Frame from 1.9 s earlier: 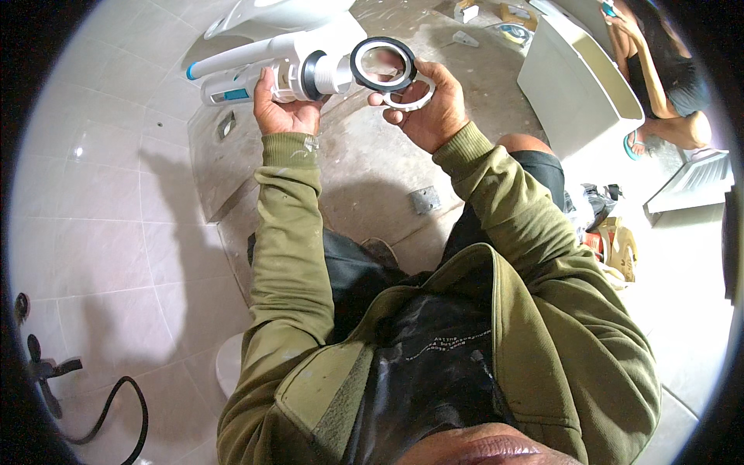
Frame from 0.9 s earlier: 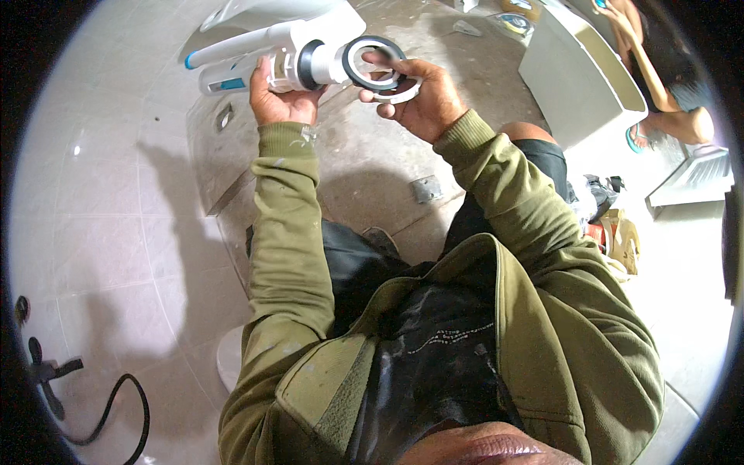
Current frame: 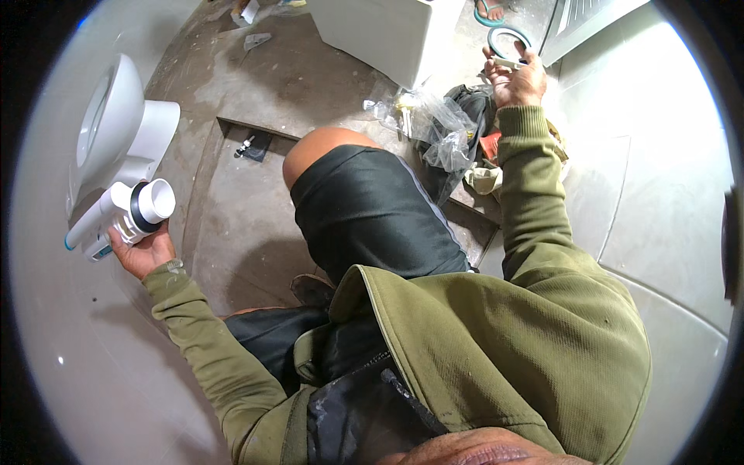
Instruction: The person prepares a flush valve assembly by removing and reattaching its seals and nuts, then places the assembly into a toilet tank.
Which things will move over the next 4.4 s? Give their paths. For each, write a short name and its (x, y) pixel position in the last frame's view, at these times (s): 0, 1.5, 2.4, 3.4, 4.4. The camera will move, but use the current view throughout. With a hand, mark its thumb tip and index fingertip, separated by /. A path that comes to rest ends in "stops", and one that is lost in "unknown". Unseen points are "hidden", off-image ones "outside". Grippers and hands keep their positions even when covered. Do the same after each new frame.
white and blue flush valve: (119, 214) (179, 29) (163, 54) (178, 50) (176, 38)
black rubber gasket ring: (509, 42) (449, 64) hidden hidden hidden
white toilet tank: (378, 35) (383, 6) (335, 27) (297, 33) (282, 32)
left hand: (98, 230)/(108, 204) (161, 20)/(180, 8) (154, 50)/(172, 46) (187, 49)/(200, 40) (203, 43)/(195, 37)
right hand: (510, 46)/(496, 40) outside (399, 7)/(410, 6) (347, 11)/(359, 14) (336, 16)/(339, 8)

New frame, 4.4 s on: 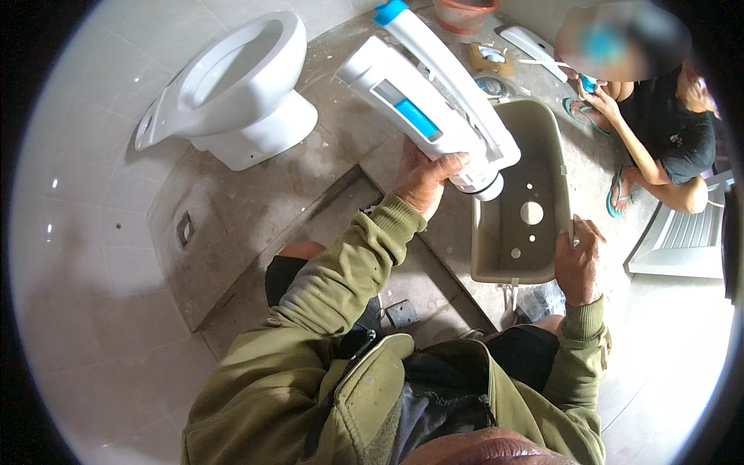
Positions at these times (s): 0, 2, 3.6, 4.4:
white and blue flush valve: (428, 102) (545, 177) (540, 189) (545, 212)
white toilet tank: (521, 195) (532, 227) (536, 239) (545, 247)
left hand: (467, 159)/(443, 117) (529, 190)/(538, 174) (552, 161)/(545, 156) (541, 184)/(545, 168)
right hand: (570, 234)/(573, 221) (575, 229)/(580, 209) (571, 227)/(579, 205) (590, 237)/(593, 226)

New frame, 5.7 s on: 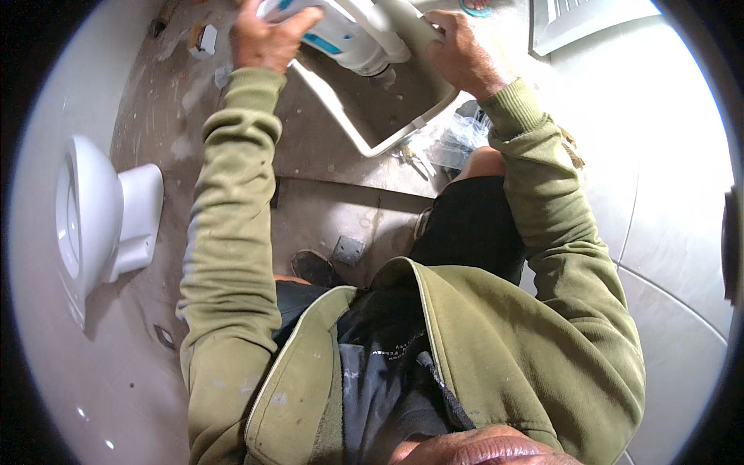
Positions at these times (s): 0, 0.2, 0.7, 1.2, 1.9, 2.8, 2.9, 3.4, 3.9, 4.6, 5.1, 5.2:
white and blue flush valve: (339, 31) (293, 20) (149, 87) (116, 159) (145, 130) (159, 119) (161, 116) (167, 111) (172, 117) (156, 112) (149, 113) (154, 117)
black rubber gasket ring: hidden hidden outside outside outside outside outside (212, 51) (210, 83) (203, 85) (218, 30) outside
white plastic lock nut: hidden hidden hidden hidden hidden outside outside (317, 29) (260, 74) (248, 70) (295, 43) (338, 7)
white toilet tank: (378, 79) (362, 80) (346, 44) stops
left hand: (328, 8)/outside (230, 16)/(213, 1) (70, 146)/(82, 125) (89, 213)/(101, 194) (101, 187)/(121, 168) (110, 178)/(128, 158) (112, 174)/(130, 153) (113, 168)/(134, 148) (110, 165)/(128, 146) (103, 147)/(136, 110) stops
right hand: (436, 38)/(433, 15) (411, 40)/(420, 26) (449, 22)/(434, 33) (478, 29)/(472, 39) outside outside outside outside/(247, 11) (263, 54)/(239, 37) (226, 101)/(233, 44) outside/(282, 13) outside

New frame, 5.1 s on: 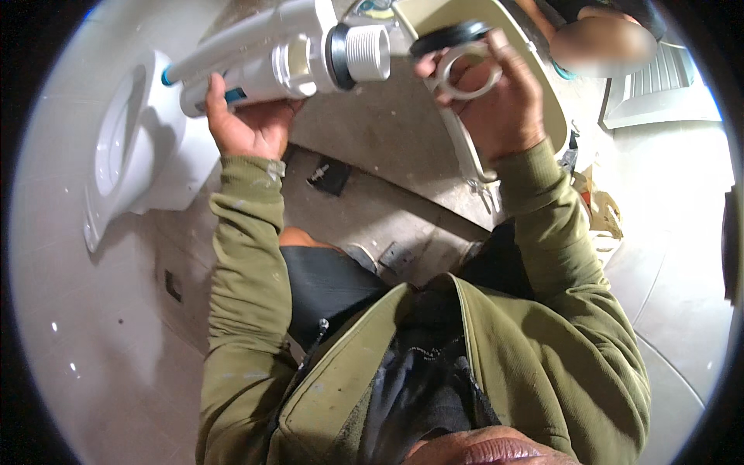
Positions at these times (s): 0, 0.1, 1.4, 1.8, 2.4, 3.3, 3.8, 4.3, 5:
white and blue flush valve: (273, 60) (275, 67) (303, 51) (296, 51) (300, 52) (283, 56) (256, 57) (249, 68) (243, 71)
black rubber gasket ring: (449, 38) (499, 23) (388, 47) (396, 57) (402, 83) (338, 54) (284, 42) (284, 60) (290, 63)
white plastic lock nut: (467, 71) (511, 58) (434, 87) (438, 80) (434, 113) (504, 83) (563, 93) (594, 102) (529, 120)
left hand: (213, 75)/(248, 54) (214, 78)/(249, 57) (243, 57)/(281, 40) (245, 55)/(276, 40) (261, 52)/(293, 40) (230, 71)/(256, 53) (210, 83)/(233, 55) (210, 83)/(234, 68) (206, 84)/(229, 68)
right hand: (501, 37)/(460, 36) (553, 26)/(498, 17) (401, 83)/(419, 53) (400, 86)/(415, 33) (418, 71)/(414, 66) (539, 26)/(491, 23) (555, 88)/(559, 89) (599, 74)/(591, 79) (537, 99)/(539, 100)

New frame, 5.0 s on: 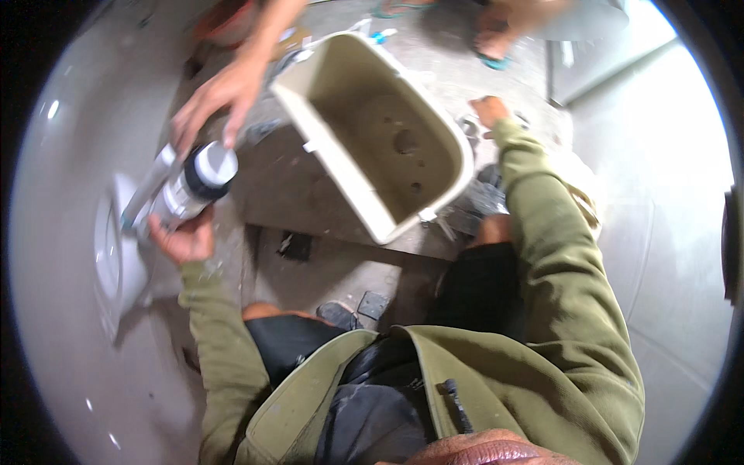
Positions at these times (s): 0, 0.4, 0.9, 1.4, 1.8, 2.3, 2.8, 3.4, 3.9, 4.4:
white and blue flush valve: (177, 189) (187, 184) (190, 181) (195, 174) (200, 173) (200, 169) (192, 178) (188, 185) (185, 181) (181, 197)
black rubber gasket ring: (207, 173) (224, 164) (232, 163) (221, 187) (249, 188) (199, 154) stops
thin white washer ring: hidden hidden hidden hidden hidden (240, 165) (242, 168) (252, 167) (269, 148) (373, 31)
left hand: (150, 215)/(169, 187) (157, 209)/(180, 178) (160, 201)/(184, 169) (160, 198)/(189, 166) (163, 195)/(193, 164) (161, 195)/(191, 158) (159, 198)/(185, 160) (154, 203)/(181, 163) (151, 206)/(178, 166) (150, 212)/(179, 169)
right hand: (468, 103)/(475, 102) (391, 64)/(387, 55) (261, 198)/(276, 124) (237, 216)/(261, 145) (243, 200)/(272, 149) (283, 139)/(305, 104) (252, 179)/(258, 120) (257, 180)/(279, 131) (268, 144)/(294, 106) (251, 205)/(251, 141)

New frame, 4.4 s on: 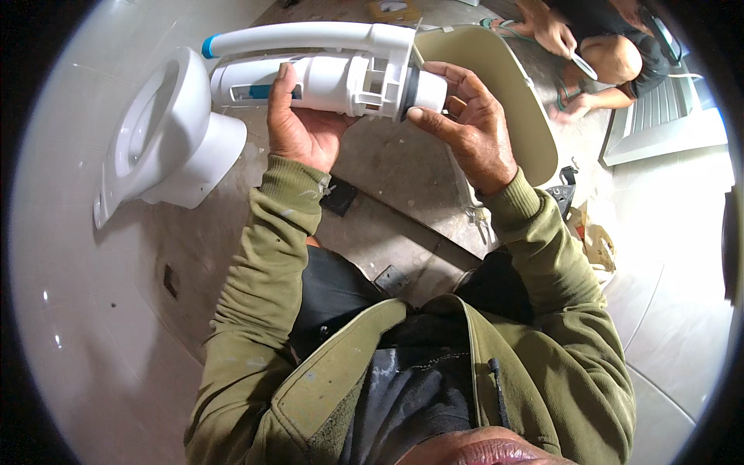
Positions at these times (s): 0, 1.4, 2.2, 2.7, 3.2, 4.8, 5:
white and blue flush valve: (323, 73) (323, 70) (447, 44) (463, 50) (487, 79) (491, 115) (488, 115)
left hand: (283, 66)/(315, 54) (283, 64)/(311, 55) (463, 54)/(426, 24) (487, 69)/(456, 37) (481, 88)/(480, 38) (494, 65)/(493, 83) (487, 94)/(490, 77)
right hand: (412, 115)/(426, 68) (480, 79)/(474, 58) (530, 89)/(541, 74) (506, 101)/(509, 76) (512, 85)/(527, 56) (531, 81)/(540, 69) (538, 91)/(547, 75)

